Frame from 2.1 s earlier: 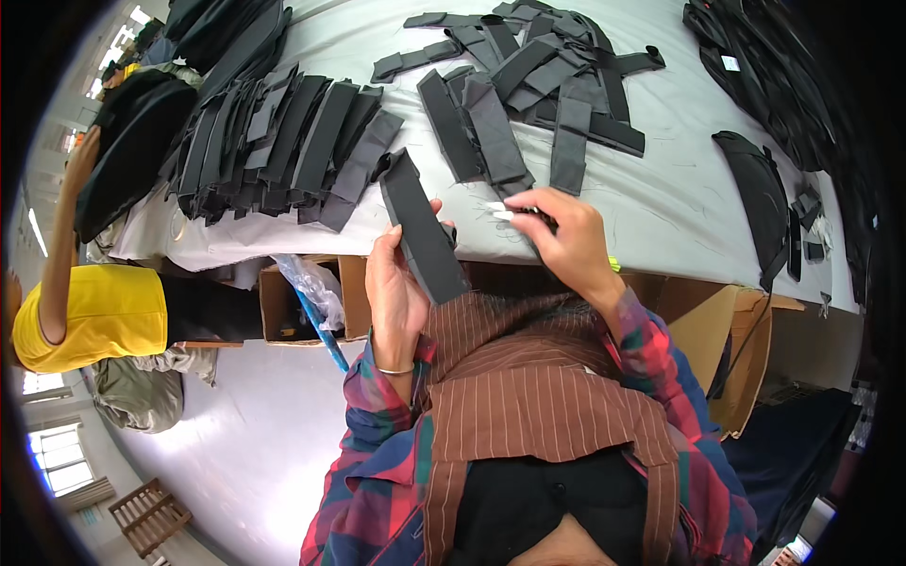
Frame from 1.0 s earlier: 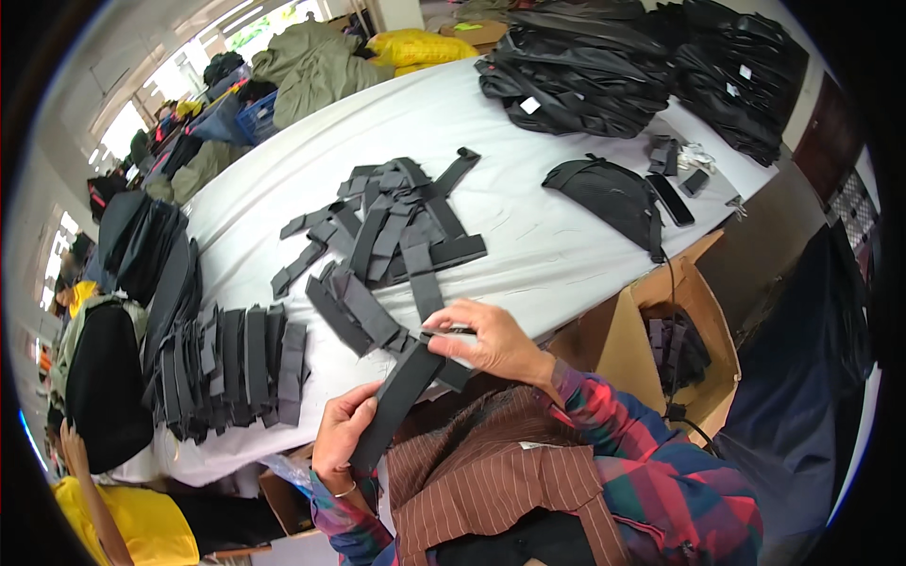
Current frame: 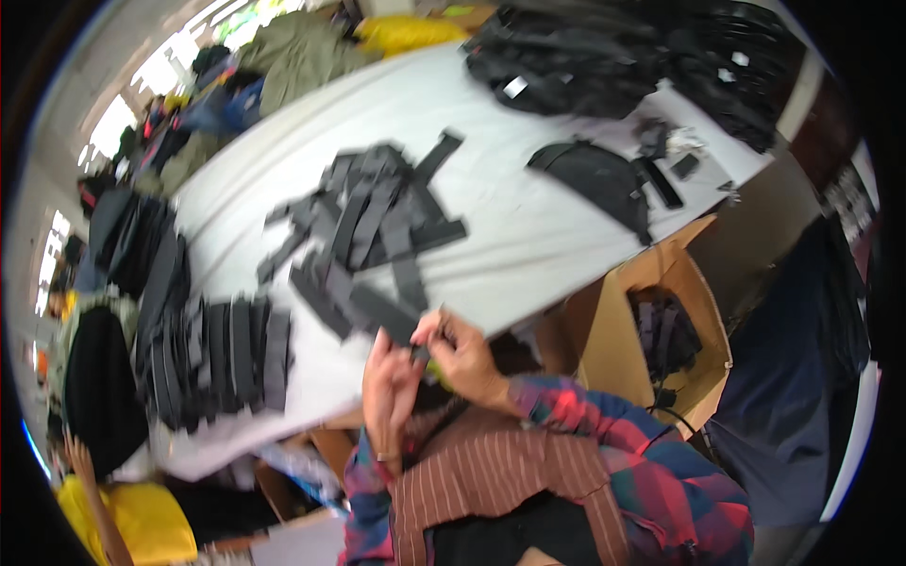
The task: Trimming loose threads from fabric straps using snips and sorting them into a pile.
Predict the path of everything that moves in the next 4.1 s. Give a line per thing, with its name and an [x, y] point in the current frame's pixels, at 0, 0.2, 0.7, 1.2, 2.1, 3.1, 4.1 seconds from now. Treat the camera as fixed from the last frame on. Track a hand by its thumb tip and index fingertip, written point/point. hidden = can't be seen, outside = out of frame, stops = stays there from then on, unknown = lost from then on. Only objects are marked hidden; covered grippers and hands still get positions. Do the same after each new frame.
dark grey fabric strap: [388, 317] [380, 309] [368, 331] [369, 336] [364, 335] [385, 349] [381, 356]
thread snips with green ribbon: [444, 334] [456, 335] [418, 326] [402, 337] [399, 375] [416, 300] [407, 359]
left hand: [403, 358]/[397, 319] [410, 340]/[396, 310] [386, 354]/[387, 337] [389, 362]/[387, 344] [387, 358]/[377, 340] [390, 380]/[391, 366] [383, 381]/[383, 357]
right hand: [432, 338]/[420, 338] [434, 346]/[425, 349] [415, 338]/[409, 318] [402, 338]/[401, 327] [403, 379]/[394, 366] [393, 318]/[403, 330] [411, 365]/[402, 353]

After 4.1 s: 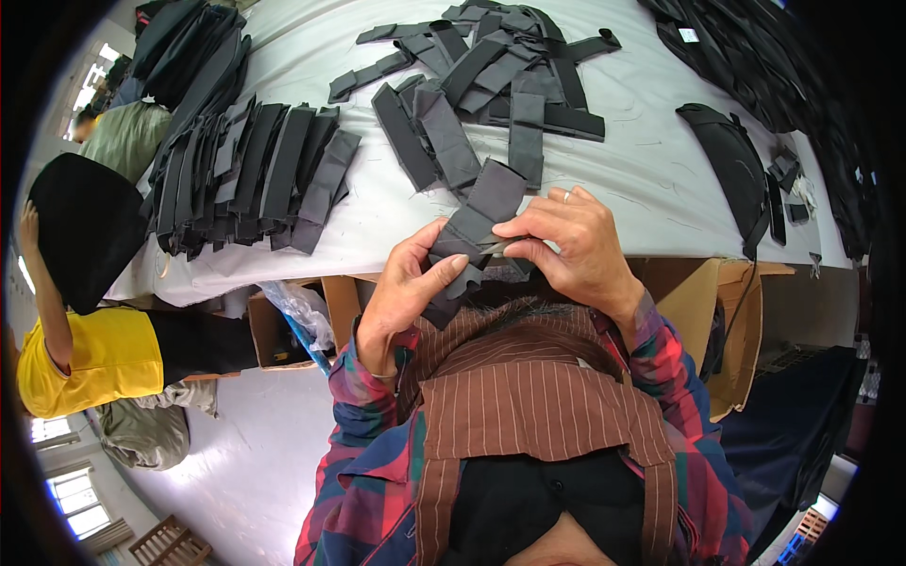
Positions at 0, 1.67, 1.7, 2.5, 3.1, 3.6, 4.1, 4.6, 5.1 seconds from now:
dark grey fabric strap: [474, 226] [479, 218] [480, 218] [479, 208] [445, 181] [481, 197] [466, 203] [474, 202] [455, 184]
thread snips with green ribbon: [510, 243] [555, 198] [561, 195] [561, 206] [508, 246] [491, 236] [497, 242] [484, 235] [505, 205]
left hand: [468, 257]/[474, 227] [458, 262]/[466, 240] [457, 262]/[464, 240] [457, 242]/[466, 221] [443, 238]/[430, 229] [449, 245]/[438, 244] [454, 256]/[446, 255] [458, 260]/[450, 264] [441, 223]/[421, 233]
right hand: [511, 252]/[508, 233] [534, 207]/[535, 197] [545, 197]/[546, 189] [527, 216]/[529, 192] [492, 254]/[502, 245] [488, 244]/[492, 229] [496, 248]/[499, 238] [485, 242]/[487, 227] [497, 217]/[501, 197]

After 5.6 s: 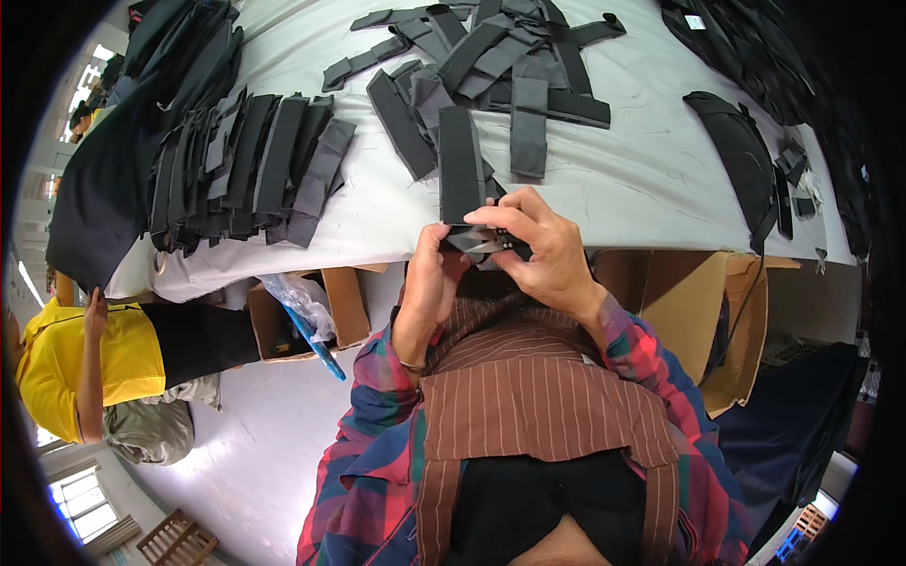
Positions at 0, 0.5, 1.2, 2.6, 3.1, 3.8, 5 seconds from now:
dark grey fabric strap: [462, 181] [466, 185] [473, 190] [484, 281] [486, 283] [483, 288] [477, 290]
thread snips with green ribbon: [493, 241] [507, 219] [513, 244] [546, 205] [516, 214] [523, 216] [530, 220]
left hand: [435, 221]/[471, 216] [479, 221]/[494, 213] [475, 219]/[490, 205] [480, 221]/[502, 218] [485, 223]/[508, 219] [487, 229]/[510, 222] [486, 233]/[510, 226]
right hand: [493, 251]/[477, 221] [491, 227]/[498, 219] [506, 252]/[515, 237] [533, 217]/[532, 190] [528, 219]/[521, 206] [536, 214]/[526, 204] [537, 220]/[536, 211]

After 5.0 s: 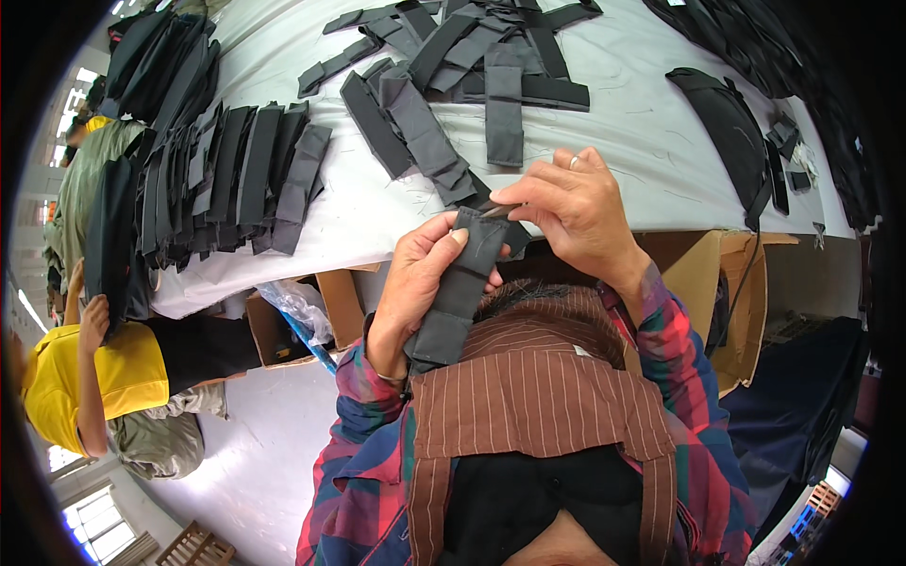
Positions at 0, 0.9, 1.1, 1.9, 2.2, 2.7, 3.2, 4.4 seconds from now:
dark grey fabric strap: [459, 286] [455, 278] [453, 279] [452, 279] [452, 279] [449, 272] [465, 245] [419, 219]
thread snips with green ribbon: [507, 211] [506, 208] [500, 208] [491, 211] [491, 206] [525, 183] [539, 190] [506, 238]
left hand: [464, 227]/[488, 218] [452, 211]/[472, 210] [469, 218]/[467, 210] [476, 224]/[464, 198] [475, 224]/[463, 197] [411, 188]/[465, 179] [504, 275]/[504, 191] [405, 227]/[375, 175]
right hand: [515, 210]/[513, 202] [512, 218]/[508, 201] [510, 217]/[506, 199] [502, 219]/[497, 200] [505, 216]/[500, 198] [512, 193]/[512, 167] [509, 210]/[488, 186] [522, 242]/[492, 219]

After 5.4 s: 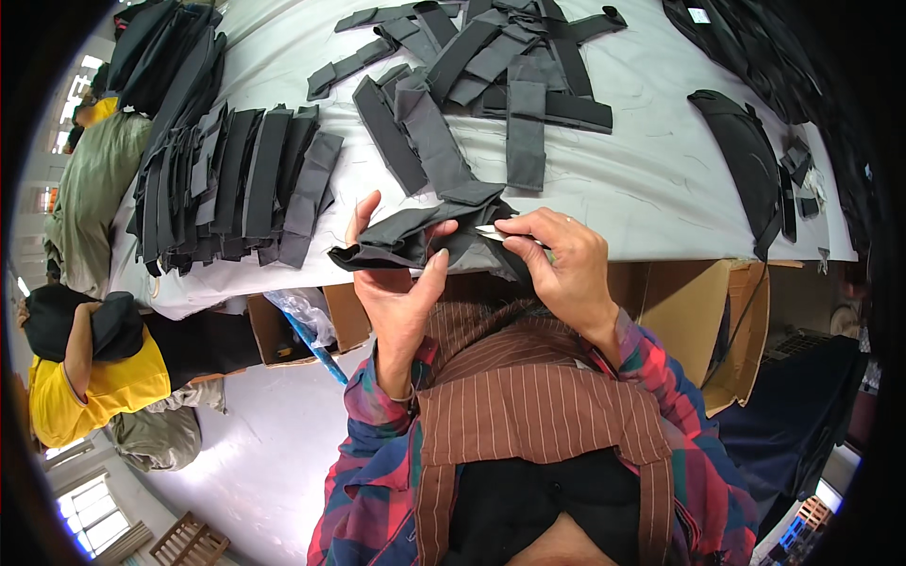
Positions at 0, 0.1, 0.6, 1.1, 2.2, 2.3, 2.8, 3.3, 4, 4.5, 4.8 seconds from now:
dark grey fabric strap: [413, 233] [411, 234] [422, 232] [432, 233] [452, 242] [455, 243] [466, 261] [474, 273] [471, 287] [472, 288] [463, 290]
thread snips with green ribbon: [507, 233] [504, 232] [494, 231] [490, 231] [534, 216] [535, 215] [530, 221] [499, 227] [483, 236] [510, 199] [534, 194]
left hand: [446, 255]/[373, 192] [445, 256]/[372, 192] [457, 254]/[381, 192] [469, 262]/[396, 196] [443, 222]/[420, 191] [444, 222]/[421, 188] [449, 230]/[422, 182] [461, 239]/[444, 199] [476, 249]/[469, 206] [476, 260]/[469, 207] [466, 264]/[468, 208]
right hand: [508, 240]/[509, 230] [507, 240]/[508, 229] [501, 242]/[497, 225] [494, 239]/[491, 235] [530, 222]/[516, 206] [535, 223]/[521, 208] [526, 227]/[518, 206] [506, 237]/[500, 217] [504, 236]/[497, 221] [523, 203]/[518, 189] [532, 208]/[496, 197]

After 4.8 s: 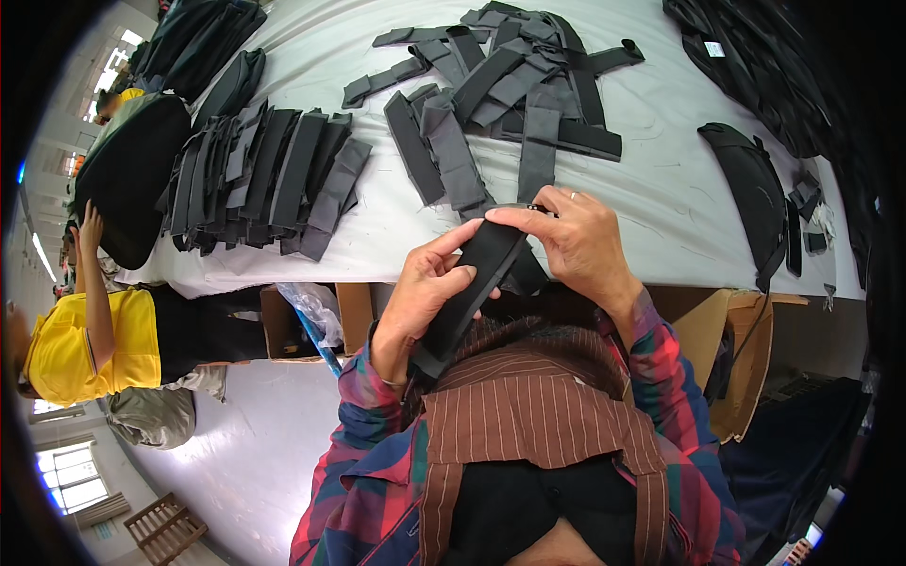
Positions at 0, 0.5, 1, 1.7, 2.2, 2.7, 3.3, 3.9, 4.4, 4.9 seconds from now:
dark grey fabric strap: [469, 294] [471, 305] [472, 307] [494, 294] [479, 290] [476, 293] [479, 291] [480, 288] stops
thread snips with green ribbon: [541, 211] [557, 205] [520, 239] [551, 227] [509, 311] [504, 258] [493, 253] [487, 254] [484, 253] [524, 242]
left hand: [474, 270]/[481, 221] [467, 292]/[485, 244] [470, 296]/[488, 248] [500, 297]/[491, 248] [474, 253]/[464, 245] [481, 261]/[458, 240] [482, 264]/[462, 239] [481, 264]/[471, 236] [481, 264]/[472, 239] [474, 262]/[464, 235]
right hand: [538, 224]/[506, 210] [553, 206]/[535, 178] [536, 239]/[523, 228] [533, 233]/[540, 229] [520, 300]/[506, 291] [504, 264]/[506, 247] [498, 256]/[503, 249] [491, 259]/[494, 247] [491, 260]/[492, 248] [516, 247]/[516, 233]

